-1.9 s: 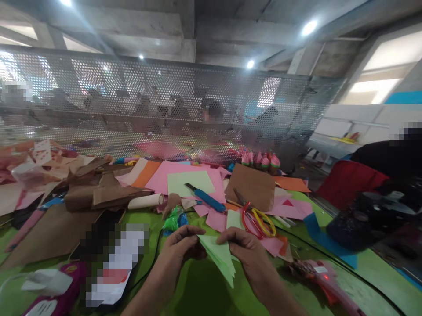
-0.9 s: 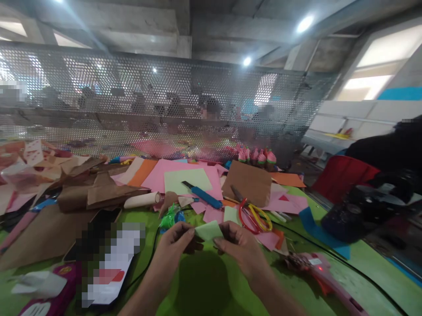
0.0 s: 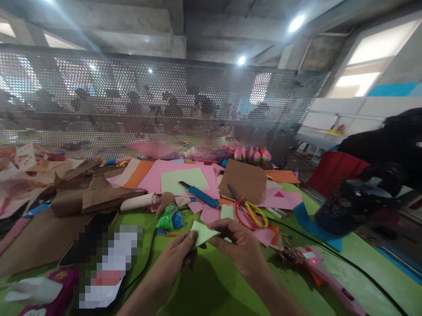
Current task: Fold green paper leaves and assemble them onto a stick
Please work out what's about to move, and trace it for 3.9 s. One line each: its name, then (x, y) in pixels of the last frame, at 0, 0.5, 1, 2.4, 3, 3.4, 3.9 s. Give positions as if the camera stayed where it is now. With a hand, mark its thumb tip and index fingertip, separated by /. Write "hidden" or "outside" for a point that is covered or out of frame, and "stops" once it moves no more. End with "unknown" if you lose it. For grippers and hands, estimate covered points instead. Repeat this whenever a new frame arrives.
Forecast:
left hand: (197, 230)/(202, 247) (201, 230)/(196, 242) (195, 228)/(193, 243) (193, 227)/(193, 237) (197, 227)/(193, 240) (202, 232)/(197, 239) (199, 232)/(194, 243)
right hand: (209, 238)/(210, 229) (208, 236)/(207, 226) (215, 224)/(220, 236) (214, 227)/(222, 240) (208, 241)/(207, 226) (207, 242)/(207, 224) (214, 226)/(219, 233)

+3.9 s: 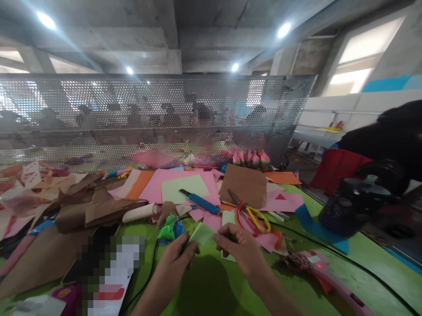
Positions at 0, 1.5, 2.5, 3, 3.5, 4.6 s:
small folded green paper leaf: (202, 234) (199, 239) (201, 236) (211, 221) (206, 230) (207, 239)
left hand: (199, 241)/(195, 252) (201, 242)/(194, 248) (199, 242)/(196, 250) (189, 230)/(187, 242) (191, 232)/(188, 246) (203, 244)/(203, 254)
right hand: (213, 234)/(219, 241) (205, 242)/(211, 248) (210, 236)/(218, 244) (224, 222)/(230, 232) (217, 228)/(224, 237) (207, 241)/(211, 240)

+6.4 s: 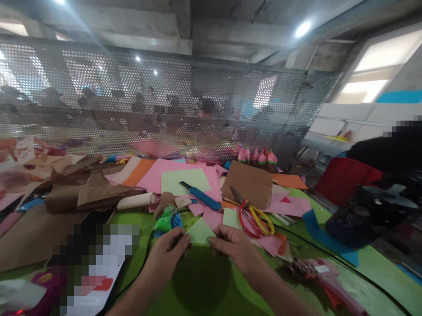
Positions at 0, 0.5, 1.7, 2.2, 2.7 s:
small folded green paper leaf: (200, 233) (200, 234) (202, 238) (200, 238) (193, 252)
left hand: (191, 235)/(186, 250) (188, 233)/(184, 246) (187, 227)/(186, 234) (177, 217)/(181, 228) (163, 210)/(163, 220)
right hand: (206, 238)/(217, 246) (213, 243)/(207, 236) (216, 227)/(218, 234) (216, 226)/(218, 234) (206, 245)/(211, 250)

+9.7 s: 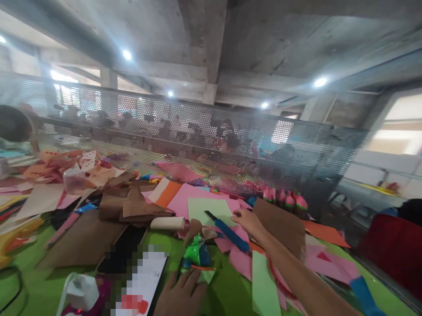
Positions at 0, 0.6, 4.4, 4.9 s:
small folded green paper leaf: (205, 275) (207, 274) (195, 282) (195, 282)
light green square paper sheet: (210, 212) (226, 184) outside outside
left hand: (199, 301)/(205, 283) (195, 293)/(206, 284) unknown
right hand: (231, 213)/(232, 210) (235, 190)/(237, 188) outside outside

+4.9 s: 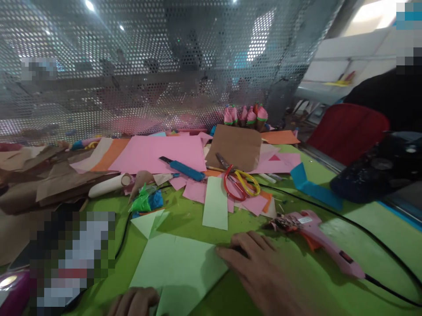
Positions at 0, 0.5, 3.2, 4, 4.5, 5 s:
light green square paper sheet: (177, 272) (166, 275) (174, 272) (170, 277) (165, 284) (176, 270)
right hand: (237, 258)/(219, 253) (232, 258)/(221, 255) (246, 304)/(220, 281) outside/(190, 315) (222, 281)/(213, 258) (216, 291)/(211, 266)

